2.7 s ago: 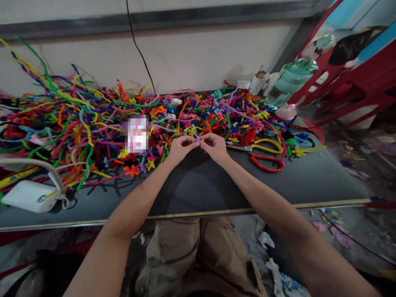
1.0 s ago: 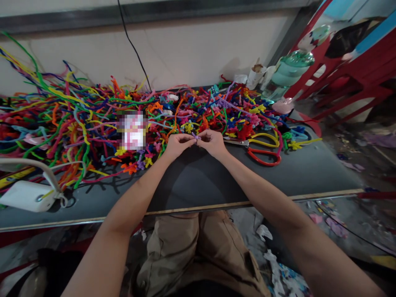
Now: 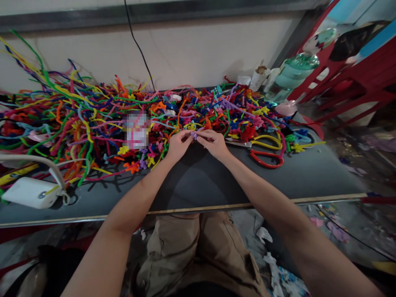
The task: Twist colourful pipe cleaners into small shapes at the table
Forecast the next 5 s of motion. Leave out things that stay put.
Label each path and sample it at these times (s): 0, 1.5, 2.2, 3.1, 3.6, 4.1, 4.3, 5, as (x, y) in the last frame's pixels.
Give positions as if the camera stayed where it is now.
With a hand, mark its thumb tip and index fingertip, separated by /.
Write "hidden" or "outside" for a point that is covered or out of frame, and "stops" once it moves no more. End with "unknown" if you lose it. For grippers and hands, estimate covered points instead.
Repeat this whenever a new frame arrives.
left hand: (196, 136)/(196, 134) (196, 137)/(197, 134) (198, 136)/(196, 135) (196, 139)/(198, 138) (170, 123)/(147, 106) (191, 131)/(175, 117) (200, 137)/(195, 132) (194, 134)/(196, 134)
right hand: (197, 138)/(193, 134) (197, 138)/(195, 137) (198, 135)/(197, 142) (198, 137)/(197, 140) (201, 132)/(200, 135) (204, 130)/(204, 133) (202, 132)/(200, 134) (198, 134)/(197, 135)

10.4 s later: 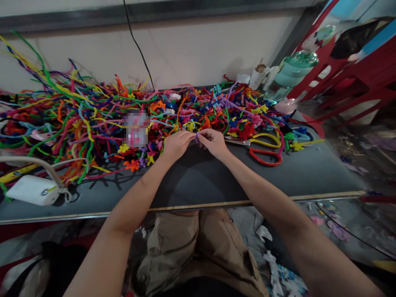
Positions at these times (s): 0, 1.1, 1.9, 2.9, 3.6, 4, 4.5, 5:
left hand: (193, 138)/(196, 136) (198, 141)/(198, 136) (195, 137)/(193, 131) (200, 140)/(200, 134) (197, 135)/(198, 134) (198, 138)/(196, 138) (193, 132)/(191, 135) (188, 126)/(199, 138)

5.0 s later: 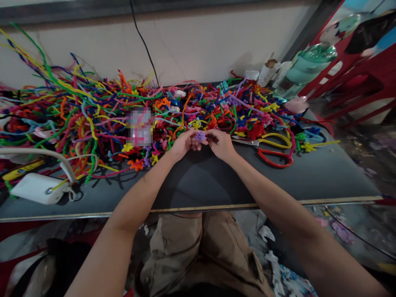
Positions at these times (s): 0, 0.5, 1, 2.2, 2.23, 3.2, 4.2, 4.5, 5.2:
light purple pipe cleaner flower: (200, 137) (200, 141) (201, 144) (199, 129) (200, 129) (202, 135) stops
left hand: (194, 124)/(206, 137) (189, 122)/(209, 144) (194, 126)/(210, 146) (191, 122)/(203, 127) (193, 124)/(202, 127) (201, 133)/(201, 133) (204, 141)/(203, 130) (204, 140)/(204, 129) (197, 137)/(184, 118)

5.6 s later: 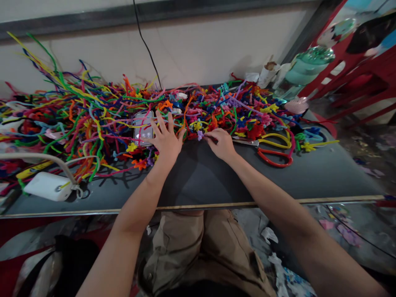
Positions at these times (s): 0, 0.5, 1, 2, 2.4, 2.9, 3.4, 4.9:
light purple pipe cleaner flower: (200, 135) (201, 135) (200, 136) (200, 135) (200, 134) (206, 128) (201, 131) hidden
smartphone: (144, 130) (144, 130) (144, 130) (145, 128) (142, 121) (138, 118) hidden hidden
left hand: (185, 130)/(169, 113) (182, 130)/(167, 113) (181, 130)/(165, 113) (156, 126)/(132, 123) (152, 122)/(135, 122) (143, 122)/(132, 116) (142, 114)/(135, 102) (190, 125)/(196, 134)
right hand: (206, 138)/(201, 137) (206, 138)/(201, 137) (206, 137)/(201, 137) (206, 138)/(200, 137) (206, 137)/(200, 137) (211, 133)/(206, 131) (207, 137)/(200, 132) (218, 138)/(207, 131)

